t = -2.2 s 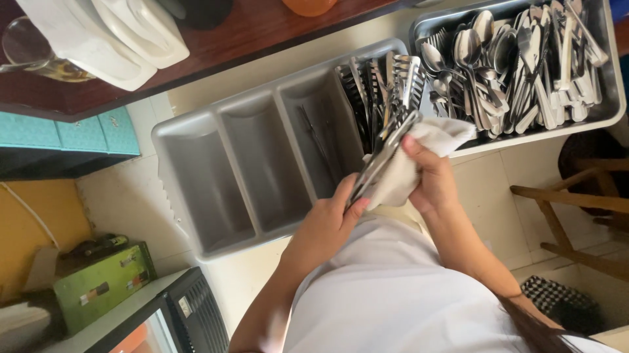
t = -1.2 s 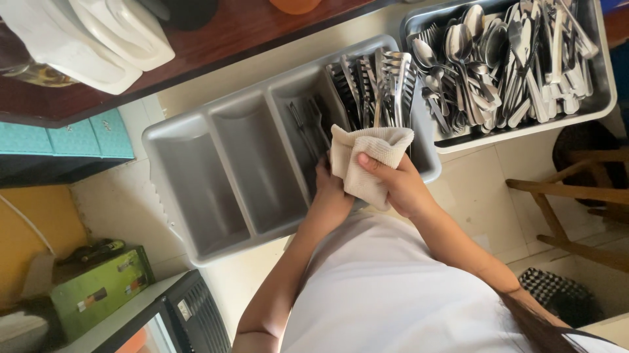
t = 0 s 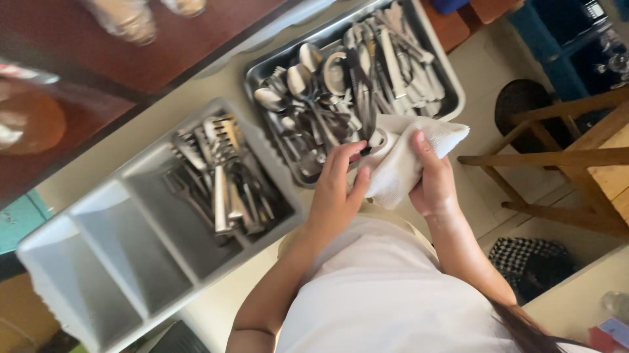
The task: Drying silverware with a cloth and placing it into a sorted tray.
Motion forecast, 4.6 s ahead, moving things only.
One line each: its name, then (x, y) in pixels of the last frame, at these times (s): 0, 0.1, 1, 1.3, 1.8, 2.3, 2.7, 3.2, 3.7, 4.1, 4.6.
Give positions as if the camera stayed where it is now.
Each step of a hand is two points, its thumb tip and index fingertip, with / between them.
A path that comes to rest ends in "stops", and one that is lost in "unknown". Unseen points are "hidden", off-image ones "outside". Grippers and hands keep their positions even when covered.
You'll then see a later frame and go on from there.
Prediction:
white cloth: (405, 155) (425, 144) (439, 102) (437, 95) (413, 94) (416, 102) (429, 105) (447, 91) (429, 119) (441, 99) (398, 121)
small fork-tipped steel tongs: hidden hidden (372, 67) (374, 71) (387, 104) (394, 117) (403, 124) (391, 125) (404, 134) (370, 133) (387, 131)
left hand: (366, 170)/(363, 145) (377, 154)/(375, 134) (392, 100)/(384, 84) (395, 102)/(390, 89) (376, 139)/(380, 132) (370, 172)/(377, 134) (388, 160)/(390, 140) (390, 145)/(393, 154) (405, 143)/(398, 151) (382, 149)/(365, 118) (393, 149)/(361, 125)
right hand: (423, 134)/(409, 125) (452, 122)/(435, 115) (455, 91)/(436, 88) (450, 83)/(433, 81) (425, 79)/(412, 73) (418, 92)/(407, 84) (416, 96)/(419, 83) (462, 67)/(445, 66) (433, 101)/(424, 93) (462, 71)/(444, 70) (393, 114)/(388, 105)

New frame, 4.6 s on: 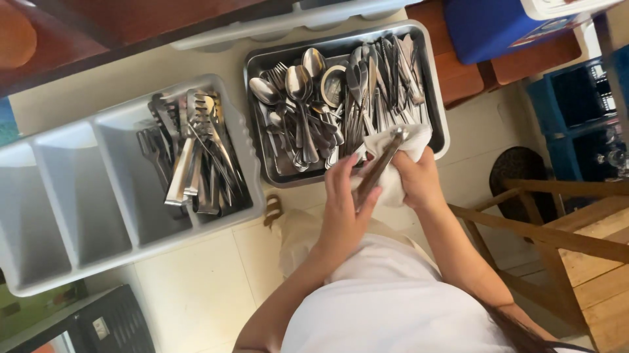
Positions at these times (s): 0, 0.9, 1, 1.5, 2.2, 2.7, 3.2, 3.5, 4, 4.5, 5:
white cloth: (395, 159) (268, 182) (259, 185) (257, 189) (251, 199) (339, 187) (449, 153) (450, 141) (454, 134) (485, 135) (494, 121)
small fork-tipped steel tongs: (379, 167) (243, 211) (228, 213) (169, 192) (186, 165) (184, 155) stops
small fork-tipped steel tongs: hidden hidden hidden hidden hidden hidden hidden (369, 112) (448, 112) (464, 124) (458, 132)
left hand: (377, 188)/(354, 156) (223, 234)/(223, 210) (203, 237)/(206, 213) (172, 226)/(154, 203) (204, 202)/(204, 186) (299, 195)/(303, 179) (400, 150)/(396, 138) (376, 141)/(364, 134) (435, 140)/(428, 142) (457, 142)/(442, 150) (450, 152)/(434, 162)
right hand: (392, 150)/(390, 140) (255, 172)/(265, 157) (244, 174)/(255, 160) (257, 176)/(271, 160) (245, 188)/(254, 176) (344, 173)/(347, 163) (456, 148)/(457, 133) (461, 131)/(454, 120) (473, 118)/(456, 112) (495, 119)/(484, 110) (521, 100)/(512, 96)

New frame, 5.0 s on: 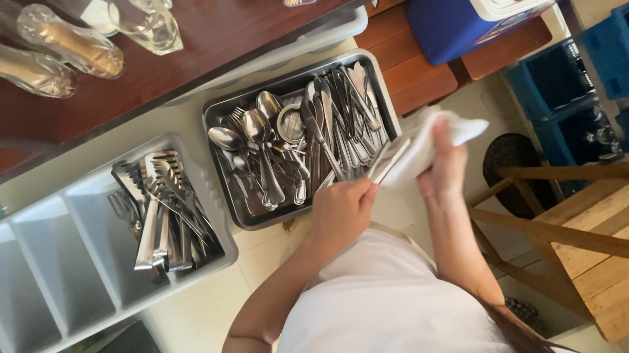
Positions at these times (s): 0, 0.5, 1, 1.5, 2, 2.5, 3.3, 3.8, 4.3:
white cloth: (425, 142) (388, 164) (382, 166) (374, 168) (387, 163) (340, 186) (234, 226) (182, 247) (172, 246)
small fork-tipped steel tongs: (388, 162) (364, 168) (356, 173) (350, 156) (345, 173) (306, 195) (167, 241) (137, 251) (165, 220)
left hand: (378, 187)/(367, 197) (366, 188)/(366, 163) (337, 179)/(341, 178) (348, 187)/(345, 179) (331, 203)/(329, 197) (300, 228)/(310, 220) (178, 282)/(183, 271) (133, 280)/(139, 274) (175, 258)/(169, 248)
right hand: (442, 121)/(436, 116) (386, 142)/(380, 141) (394, 141)/(384, 139) (383, 149)/(375, 142) (404, 135)/(391, 132) (350, 158)/(336, 156) (232, 199)/(232, 194) (183, 223)/(186, 214) (170, 237)/(176, 221)

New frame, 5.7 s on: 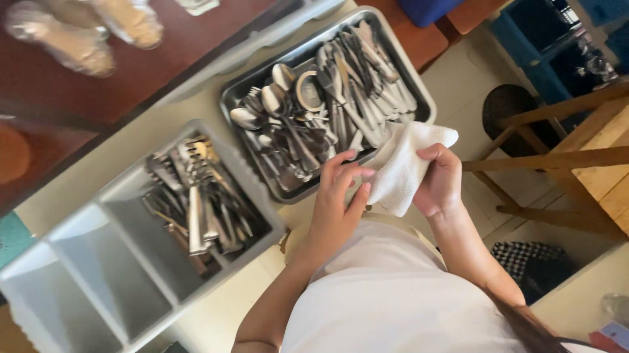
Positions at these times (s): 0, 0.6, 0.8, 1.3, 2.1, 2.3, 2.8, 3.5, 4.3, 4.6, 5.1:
white cloth: (405, 165) (421, 121) (425, 110) (442, 68) (409, 70) (398, 75) (370, 85) (350, 106) (349, 130) (356, 88) (312, 162)
small serrated steel tongs: hidden hidden hidden hidden (347, 74) (360, 55) (343, 87) (294, 109) (321, 134) (324, 133) (255, 209)
left hand: (367, 188)/(368, 173) (377, 137)/(378, 122) (385, 121)/(386, 107) (388, 92)/(372, 72) (359, 111)/(336, 97) (375, 96)/(354, 83) (353, 122)/(347, 103) (292, 157)/(301, 146) (321, 162)/(334, 173) (325, 174)/(335, 187) (271, 220)/(281, 218)
right hand: (423, 150)/(408, 134) (437, 108)/(425, 97) (445, 93)/(433, 85) (454, 47)/(435, 47) (416, 39)/(392, 54) (412, 40)/(387, 54) (360, 75)/(353, 69) (360, 75)/(355, 70) (347, 110)/(336, 108) (360, 57)/(346, 55) (302, 148)/(292, 147)

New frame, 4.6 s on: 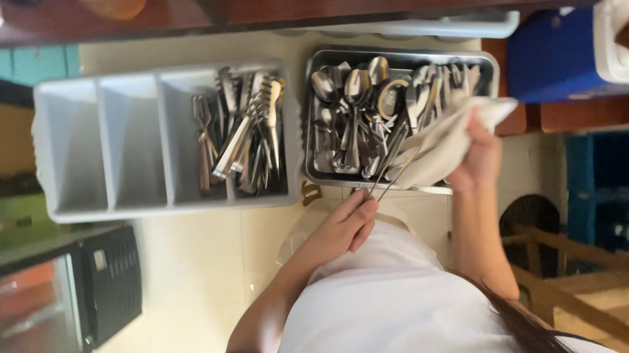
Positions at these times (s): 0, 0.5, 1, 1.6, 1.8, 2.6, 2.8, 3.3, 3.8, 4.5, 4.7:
white cloth: (444, 140) (363, 180) (312, 177) (254, 180) (256, 177) (329, 181) (378, 189) (505, 182) (521, 179) (507, 172) (490, 170)
small serrated steel tongs: (393, 165) (292, 192) (213, 184) (218, 154) (228, 154) (222, 154) (222, 154) hidden hidden hidden hidden
left hand: (373, 202)/(372, 217) (298, 209)/(307, 212) (242, 196)/(239, 202) (231, 167)/(226, 178) (239, 162)/(235, 171) (262, 169)/(257, 164) (313, 180)/(310, 174) (457, 185)/(455, 177) (476, 150)/(473, 146) (465, 139)/(450, 144) (451, 142)/(445, 151)
right hand: (469, 117)/(455, 106) (364, 163)/(353, 156) (312, 166)/(313, 155) (264, 167)/(272, 149) (269, 162)/(271, 149) (345, 175)/(351, 156) (396, 182)/(397, 163) (540, 172)/(523, 155) (541, 169)/(533, 158) (534, 158)/(518, 150) (525, 151)/(501, 145)

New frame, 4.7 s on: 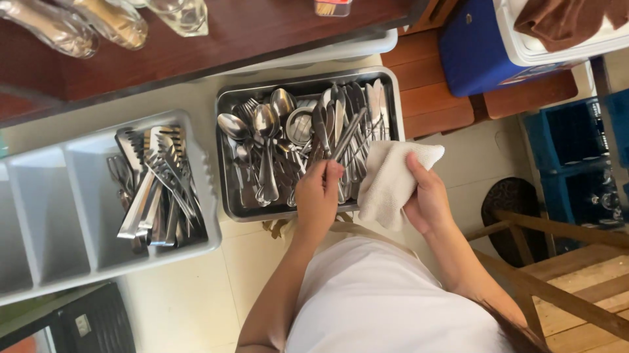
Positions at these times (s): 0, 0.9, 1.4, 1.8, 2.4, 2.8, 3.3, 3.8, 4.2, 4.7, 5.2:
white cloth: (391, 178) (447, 153) (434, 166) (448, 175) (408, 177) (416, 175) (421, 176) (481, 157) (416, 184) (412, 174) (411, 174)
slim steel tongs: (347, 137) (363, 157) (397, 182) (404, 192) (399, 162) (393, 164) (396, 167) (400, 174) (400, 164) (380, 175) (378, 165)
left hand: (336, 164)/(339, 171) (340, 195)/(341, 213) (386, 214)/(390, 192) (390, 201)/(399, 219) (374, 198)/(370, 171) (376, 204)/(368, 163) (370, 205)/(370, 175) (373, 218)/(375, 186) (375, 213)/(375, 174) (364, 195)/(373, 190) (355, 197)/(354, 195)
right hand: (415, 155)/(397, 151) (464, 133)/(459, 124) (446, 149)/(446, 137) (454, 156)/(455, 143) (453, 171)/(410, 150) (415, 166)/(412, 153) (414, 162)/(419, 152) (504, 139)/(505, 130) (408, 176)/(413, 159) (422, 156)/(424, 145) (426, 155)/(421, 144)

